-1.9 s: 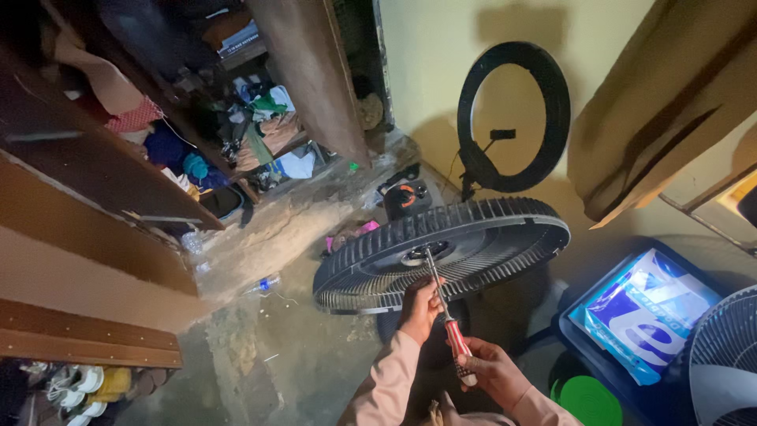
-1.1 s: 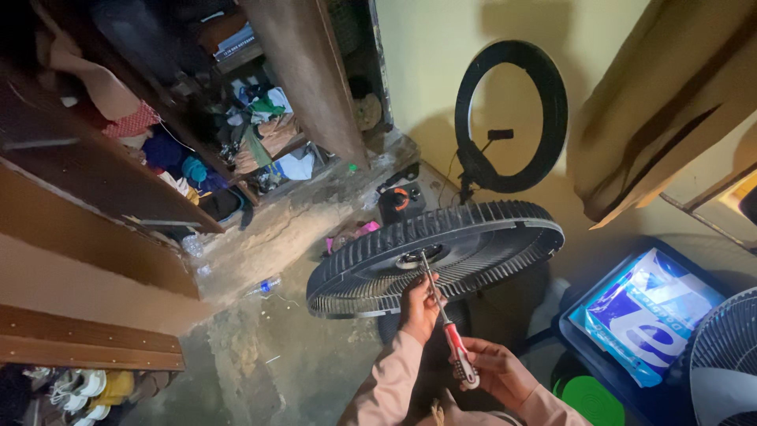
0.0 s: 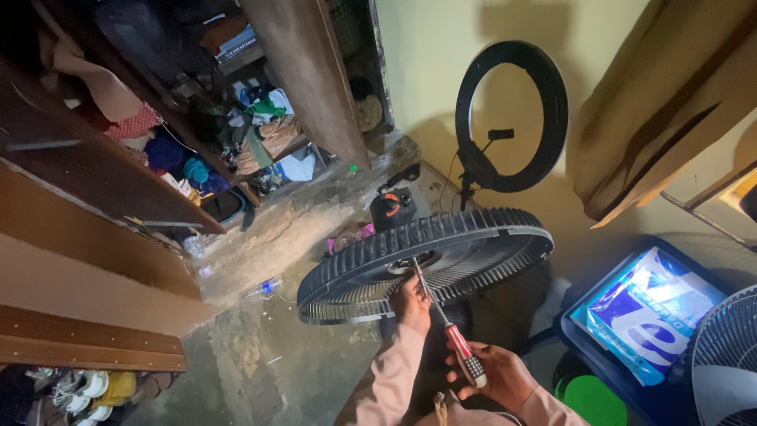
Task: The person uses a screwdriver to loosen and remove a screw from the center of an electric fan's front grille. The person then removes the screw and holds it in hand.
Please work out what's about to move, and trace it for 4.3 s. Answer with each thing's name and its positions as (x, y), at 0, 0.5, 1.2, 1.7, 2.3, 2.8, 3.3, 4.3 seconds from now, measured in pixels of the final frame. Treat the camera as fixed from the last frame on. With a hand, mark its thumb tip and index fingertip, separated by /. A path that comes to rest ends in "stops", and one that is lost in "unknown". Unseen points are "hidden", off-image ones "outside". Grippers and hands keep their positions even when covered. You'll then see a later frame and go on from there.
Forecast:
red-handled screwdriver: (452, 333) (448, 335) (453, 330) (453, 326) (454, 328) (456, 328) (464, 330) (469, 334)

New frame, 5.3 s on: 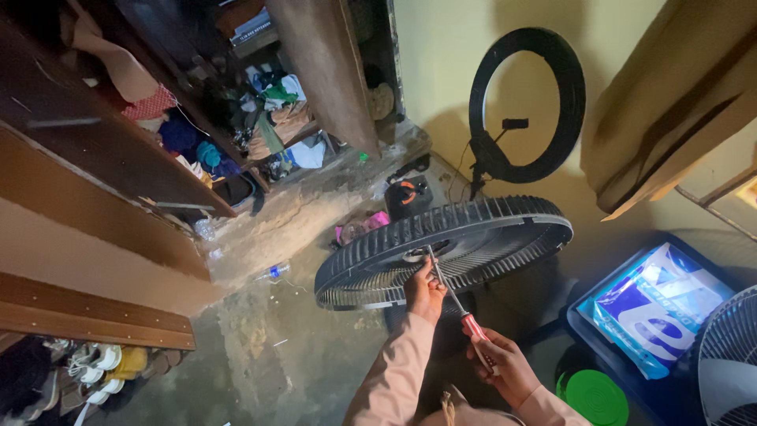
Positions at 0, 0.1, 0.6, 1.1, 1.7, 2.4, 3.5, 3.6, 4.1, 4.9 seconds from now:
left hand: (427, 259)/(432, 263) (426, 260)/(433, 263) (422, 260)/(430, 263) (420, 258)/(433, 261) (426, 268)/(437, 272) (441, 269)/(449, 279) stops
right hand: (477, 337)/(464, 332) (477, 337)/(464, 332) (475, 336)/(463, 331) (480, 331)/(459, 331) (470, 333)/(455, 329) (468, 337)/(463, 324) (470, 334)/(462, 324) (469, 334)/(461, 323) (474, 329)/(452, 322) (462, 332)/(455, 326)

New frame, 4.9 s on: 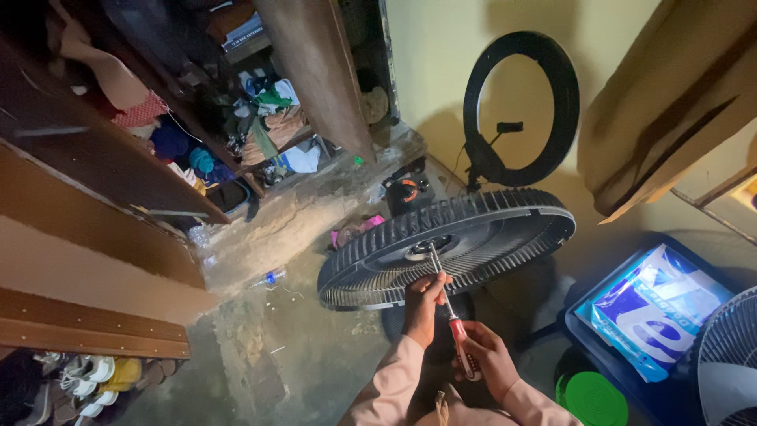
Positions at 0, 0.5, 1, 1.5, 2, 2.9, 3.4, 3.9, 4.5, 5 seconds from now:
right hand: (463, 337)/(457, 330) (477, 331)/(467, 331) (480, 329)/(468, 331) (481, 327)/(468, 329) (481, 326)/(469, 329) (481, 330)/(469, 329) stops

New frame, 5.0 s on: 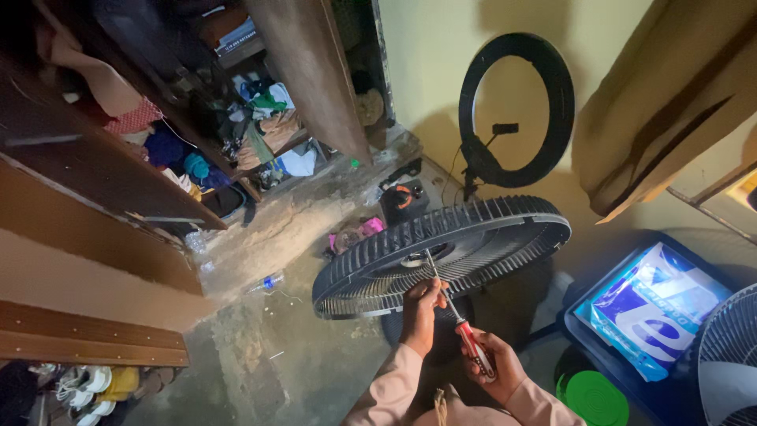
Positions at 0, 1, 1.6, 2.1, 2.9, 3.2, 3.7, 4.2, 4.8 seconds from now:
red-handled screwdriver: (462, 328) (451, 328) (454, 325) (454, 322) (448, 323) (451, 321) (446, 322) (455, 321) (453, 321)
left hand: (436, 281)/(445, 287) (434, 282)/(443, 291) (432, 281)/(441, 288) (436, 277)/(434, 286) (430, 278)/(438, 279) (427, 276)/(431, 275) (423, 263)/(424, 264) (421, 257)/(416, 275) (421, 256)/(422, 262)
right hand: (480, 336)/(462, 332) (460, 338)/(452, 338) (458, 331)/(454, 337) (453, 332)/(455, 328) (464, 339)/(450, 332) (455, 337)/(445, 332) (448, 342)/(442, 331) (456, 339)/(453, 332) (451, 342)/(455, 323)

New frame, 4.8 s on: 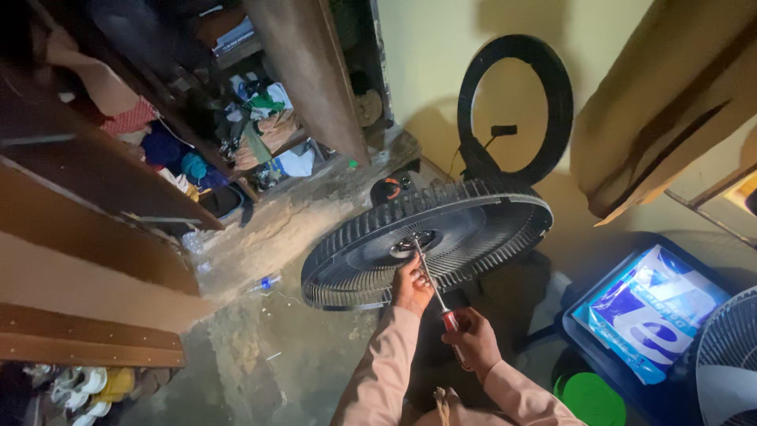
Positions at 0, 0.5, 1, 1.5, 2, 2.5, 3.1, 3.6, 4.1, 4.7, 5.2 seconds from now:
red-handled screwdriver: (448, 317) (451, 319) (460, 314) (460, 310) (467, 305) (469, 307) (467, 316) (454, 324) (443, 328) (429, 325) (429, 325)
black standing fan with round grille: (425, 244) (423, 245) (425, 245) (422, 247) (422, 245) (422, 248) (426, 261) (432, 257) stops
left hand: (416, 253)/(418, 258) (415, 257)/(417, 261) (416, 258)/(413, 266) (413, 257)/(412, 264) (412, 254)/(413, 262) (409, 258)/(413, 264) (399, 288)/(404, 293) (408, 283)/(417, 283) (403, 277)/(411, 279) (399, 273)/(401, 270) (397, 270)/(403, 267)
right hand: (446, 338)/(450, 319) (452, 343)/(455, 326) (460, 335)/(464, 317) (461, 330)/(464, 310) (472, 324)/(471, 300) (477, 326)/(474, 300) (471, 336)/(470, 316) (462, 344)/(456, 329) (451, 349)/(441, 339) (437, 345)/(427, 331) (435, 345)/(425, 333)

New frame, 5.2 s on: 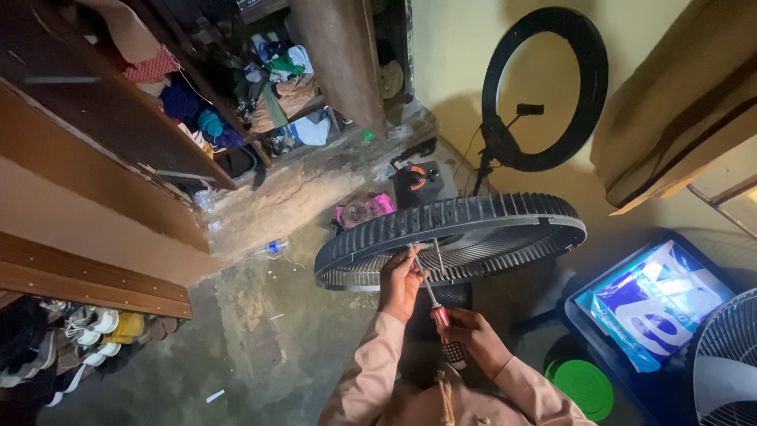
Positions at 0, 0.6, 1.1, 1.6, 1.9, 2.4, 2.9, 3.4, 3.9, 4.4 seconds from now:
red-handled screwdriver: (438, 310) (428, 311) (438, 302) (445, 305) (449, 306) (449, 298) (433, 297) (429, 295) stops
black standing fan with round grille: (448, 243) (449, 238) (455, 232) (457, 232) (457, 234) (456, 228) (456, 227) (447, 225) stops
left hand: (410, 253)/(416, 250) (435, 259)/(452, 258) (451, 256)/(457, 255) (453, 257)/(460, 256) (454, 259)/(460, 261) (433, 261)/(431, 277) (432, 254)/(431, 271) (424, 250)/(425, 266) (423, 247)/(425, 263) (420, 245)/(423, 257)
right hand: (443, 330)/(433, 318) (437, 318)/(419, 315) (445, 311)/(429, 313) (461, 313)/(438, 321) (448, 316)/(450, 311) (459, 313)/(448, 307) (450, 323)/(423, 317) (447, 321)/(427, 319) (446, 324)/(420, 326) (429, 327)/(427, 321)

